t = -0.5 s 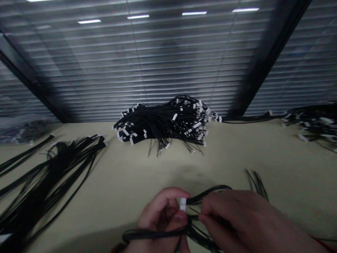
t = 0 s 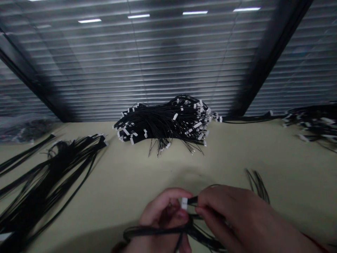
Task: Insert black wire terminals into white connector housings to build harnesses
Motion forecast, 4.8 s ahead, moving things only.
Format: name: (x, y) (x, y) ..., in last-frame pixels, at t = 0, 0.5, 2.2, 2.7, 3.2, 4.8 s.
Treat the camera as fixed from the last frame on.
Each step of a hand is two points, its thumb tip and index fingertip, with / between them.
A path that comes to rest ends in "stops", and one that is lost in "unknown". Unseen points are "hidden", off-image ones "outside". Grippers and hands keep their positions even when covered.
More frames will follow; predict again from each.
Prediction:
black wire harness with white connector: (189, 222) (170, 191) (178, 205) (184, 215) (185, 215) (182, 204)
left hand: (187, 208)/(191, 202) (170, 188)/(168, 177) (180, 195)/(179, 186) (187, 207)/(186, 199) (185, 207)/(187, 201) (184, 196)/(180, 187)
right hand: (205, 204)/(203, 216) (234, 224)/(212, 227) (268, 158)/(251, 174) (210, 203)/(204, 219) (207, 220)/(200, 220) (209, 223)/(201, 232)

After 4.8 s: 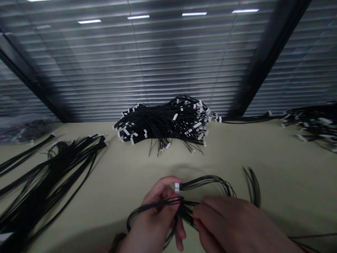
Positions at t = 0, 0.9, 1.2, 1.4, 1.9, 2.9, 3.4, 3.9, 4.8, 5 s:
black wire harness with white connector: (182, 203) (181, 202) (182, 207) (188, 219) (190, 220) (182, 203) (174, 194) (174, 194) (180, 204) (181, 213)
left hand: (184, 195)/(180, 187) (181, 192)/(178, 187) (182, 197)/(182, 190) (183, 204)/(187, 199) (185, 207)/(189, 198) (185, 196)/(181, 189) (173, 190)/(170, 179) (174, 189)/(170, 179) (179, 193)/(177, 186) (179, 199)/(182, 191)

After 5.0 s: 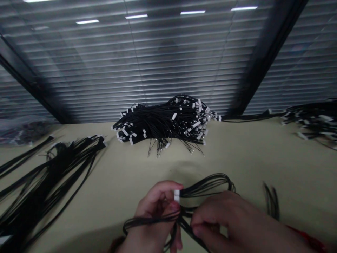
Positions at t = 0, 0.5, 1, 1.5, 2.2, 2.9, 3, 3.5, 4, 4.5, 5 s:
black wire harness with white connector: (181, 214) (177, 202) (178, 203) (180, 211) (186, 220) (184, 209) (186, 213) (184, 211) (183, 211) (188, 222) (193, 228)
left hand: (178, 200)/(181, 192) (179, 192)/(176, 185) (179, 194)/(177, 187) (180, 205)/(181, 194) (186, 205)/(189, 199) (187, 199)/(183, 193) (185, 202)/(185, 196) (185, 200)/(183, 193) (182, 198)/(182, 192) (184, 209)/(187, 200) (187, 215)/(191, 204)
right hand: (205, 222)/(196, 238) (246, 195)/(253, 227) unknown

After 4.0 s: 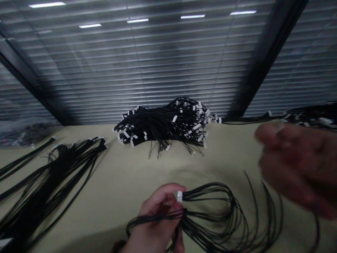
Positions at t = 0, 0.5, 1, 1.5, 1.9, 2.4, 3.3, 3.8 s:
black wire harness with white connector: (184, 214) (189, 225) (195, 231) (176, 196) (176, 196) (179, 211) (177, 207) (181, 222)
left hand: (183, 201)/(184, 195) (186, 212)/(189, 203) (189, 218)/(192, 207) (175, 190)/(172, 179) (176, 191)/(173, 179) (180, 202)/(180, 190) (178, 199)/(176, 187) (176, 205)/(180, 196)
right hand: (237, 177)/(238, 192) (209, 212)/(208, 225) (206, 217)/(205, 231) (255, 220)/(241, 224) (243, 228)/(231, 237) (197, 225)/(199, 242) (305, 179)/(283, 214) unknown

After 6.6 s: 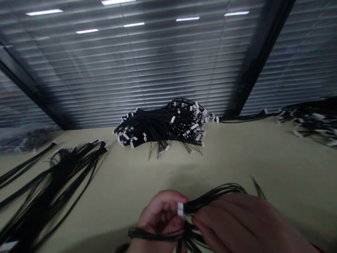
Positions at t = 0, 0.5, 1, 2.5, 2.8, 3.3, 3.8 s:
black wire harness with white connector: (186, 226) (187, 227) (189, 225) (182, 213) (182, 211) (177, 206) (182, 221)
left hand: (181, 213)/(183, 202) (181, 215)/(182, 202) (190, 214)/(188, 204) (180, 205)/(179, 194) (180, 204)/(179, 193) (177, 197)/(176, 188) (175, 211)/(178, 197)

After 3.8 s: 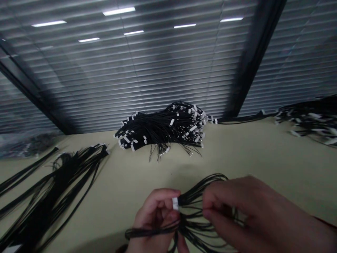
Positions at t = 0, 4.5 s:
black wire harness with white connector: (182, 220) (173, 196)
left hand: (175, 211)/(177, 197) (173, 191)/(170, 179)
right hand: (214, 212)/(219, 228) (210, 233)/(197, 232)

